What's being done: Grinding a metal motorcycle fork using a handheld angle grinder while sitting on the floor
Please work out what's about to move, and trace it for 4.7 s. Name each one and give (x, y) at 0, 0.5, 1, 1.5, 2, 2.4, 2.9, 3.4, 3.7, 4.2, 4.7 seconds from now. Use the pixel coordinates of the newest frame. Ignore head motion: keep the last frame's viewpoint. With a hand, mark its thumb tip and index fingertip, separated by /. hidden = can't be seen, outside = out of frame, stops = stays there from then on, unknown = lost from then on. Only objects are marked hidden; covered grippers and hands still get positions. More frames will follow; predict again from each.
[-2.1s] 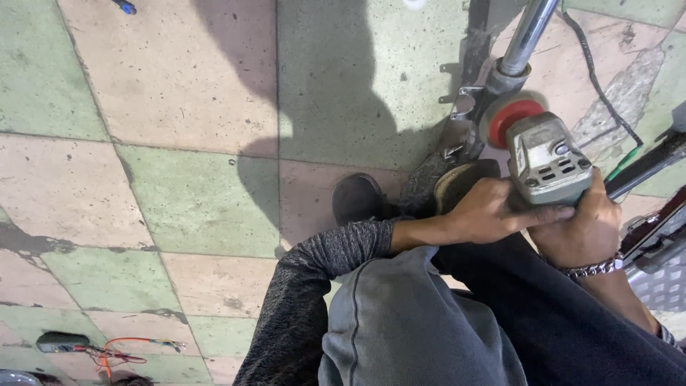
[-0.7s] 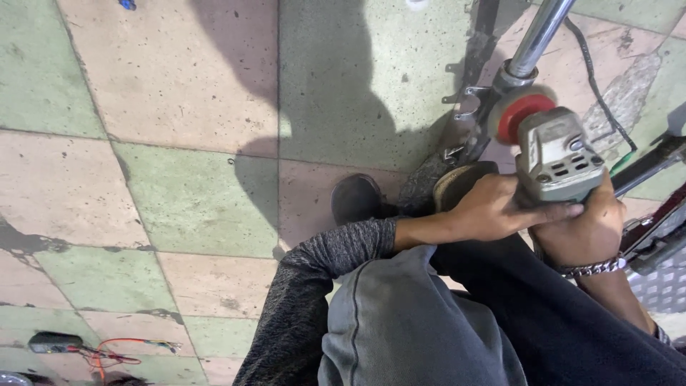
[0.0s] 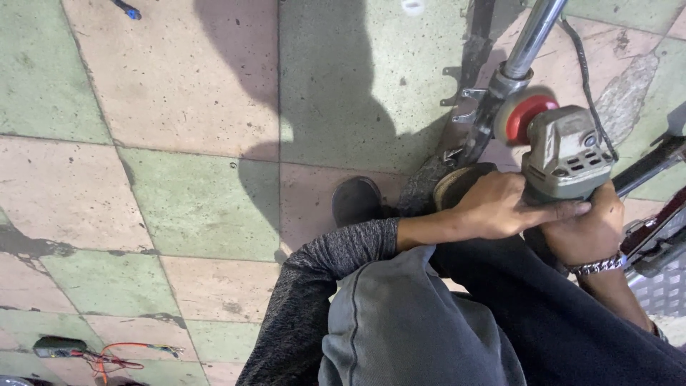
angle grinder with red wire cup brush: (568, 161) (572, 158) (568, 155) (532, 162) (526, 161) (515, 157) (496, 151) (499, 147) (501, 148) (510, 150) (522, 153)
left hand: (566, 215)/(549, 208) (569, 213)/(554, 205) (566, 208)/(563, 184) (537, 215)/(542, 184) (534, 213)/(542, 176) (533, 207)/(545, 179) (511, 194)/(522, 164) (507, 192)/(508, 166) (511, 192)/(514, 163) (525, 197)/(528, 166) (538, 204)/(537, 172)
right hand: (551, 191)/(581, 180) (557, 191)/(583, 179) (547, 189)/(583, 169) (520, 192)/(570, 158) (521, 188)/(569, 154) (519, 189)/(569, 150) (513, 195)/(553, 145) (523, 183)/(567, 138) (517, 186)/(565, 139) (519, 196)/(566, 144) (539, 184)/(581, 155)

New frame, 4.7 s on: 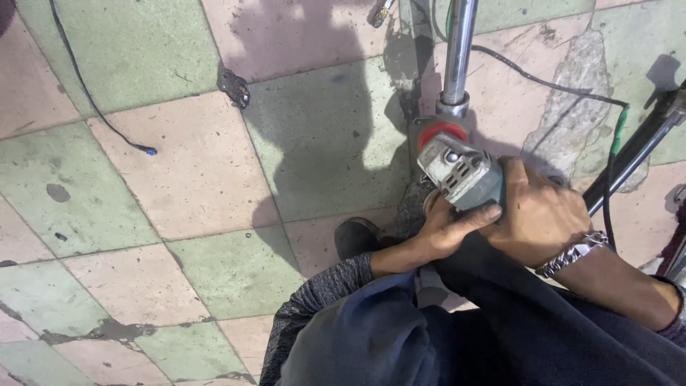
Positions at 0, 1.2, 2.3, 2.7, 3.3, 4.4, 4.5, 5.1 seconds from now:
angle grinder with red wire cup brush: (463, 174) (482, 176) (515, 166) (520, 165) (519, 158) (503, 174) (501, 176) (461, 195)
left hand: (490, 216)/(490, 185) (506, 224)/(509, 198) (527, 214)/(508, 216) (530, 214)/(512, 216) (527, 212)/(520, 202) (512, 216)/(504, 214) (512, 220)/(505, 212) (484, 233)/(490, 208)
right hand: (486, 198)/(513, 163) (497, 211)/(529, 161) (511, 205)/(539, 168) (514, 200)/(539, 173) (516, 201)/(538, 166) (502, 207)/(529, 175) (505, 209)/(526, 172) (482, 228)/(503, 186)

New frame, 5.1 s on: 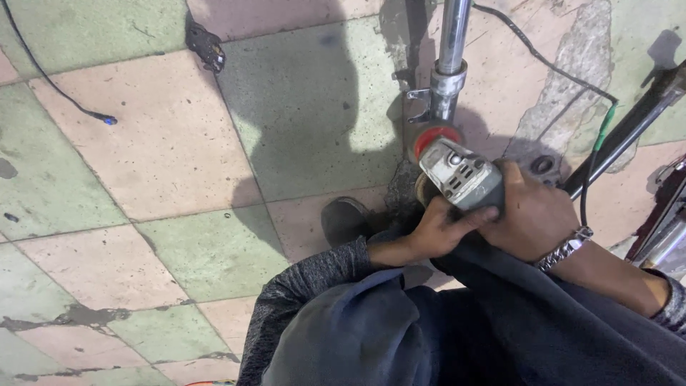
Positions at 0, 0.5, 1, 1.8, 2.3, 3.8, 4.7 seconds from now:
angle grinder with red wire cup brush: (464, 177) (465, 178) (464, 171) (480, 174) (498, 175) (513, 158) (513, 157)
left hand: (488, 219)/(494, 192) (489, 221)/(496, 193) (489, 215)/(495, 184) (500, 220)/(509, 190) (515, 224)/(514, 195) (527, 209)/(511, 207) (523, 209)/(509, 206)
right hand: (483, 211)/(508, 167) (489, 212)/(505, 165) (489, 199)/(510, 156) (496, 209)/(522, 162) (514, 210)/(526, 170) (510, 192)/(535, 167) (513, 191)/(534, 154)

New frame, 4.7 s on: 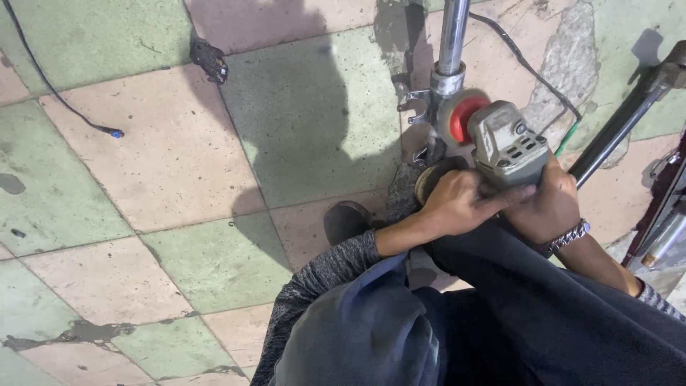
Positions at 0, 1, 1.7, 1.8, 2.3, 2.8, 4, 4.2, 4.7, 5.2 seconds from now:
angle grinder with red wire cup brush: (508, 150) (418, 146) (420, 157) (422, 159) (422, 156) (428, 154) (440, 151) (442, 151) (417, 162) (424, 160)
left hand: (520, 198)/(507, 198) (460, 192)/(437, 166) (438, 194)/(417, 164) (438, 195)/(420, 162) (442, 192)/(423, 157) (445, 189)/(423, 159) (462, 189)/(431, 162) (459, 190)/(432, 164) (425, 196)/(417, 169) (439, 200)/(415, 159)
right hand: (510, 184)/(529, 148) (442, 189)/(449, 141) (409, 197)/(429, 157) (411, 197)/(430, 157) (413, 197)/(435, 150) (418, 193)/(443, 148) (422, 196)/(441, 148) (422, 193)/(441, 148) (413, 218)/(428, 171) (410, 206)/(435, 158)

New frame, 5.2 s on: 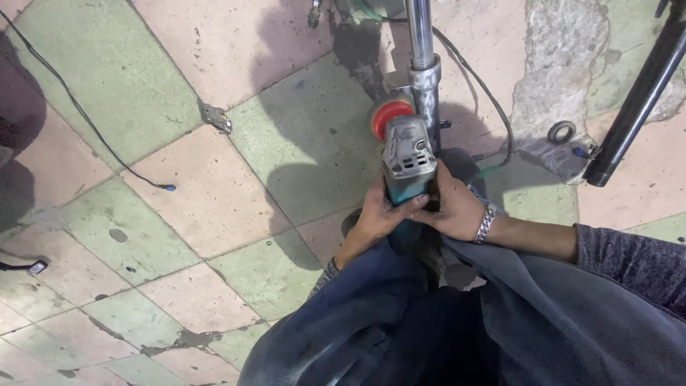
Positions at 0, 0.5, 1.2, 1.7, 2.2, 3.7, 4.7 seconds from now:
left hand: (427, 202)/(406, 163) (427, 193)/(402, 155) (422, 192)/(402, 164) (432, 197)/(404, 161) (435, 194)/(405, 158) (429, 189)/(411, 150) (434, 210)/(415, 173)
right hand: (398, 212)/(421, 160) (393, 212)/(416, 147) (399, 210)/(416, 146) (400, 214)/(415, 151) (401, 214)/(418, 148) (403, 204)/(421, 156) (409, 219)/(424, 169)

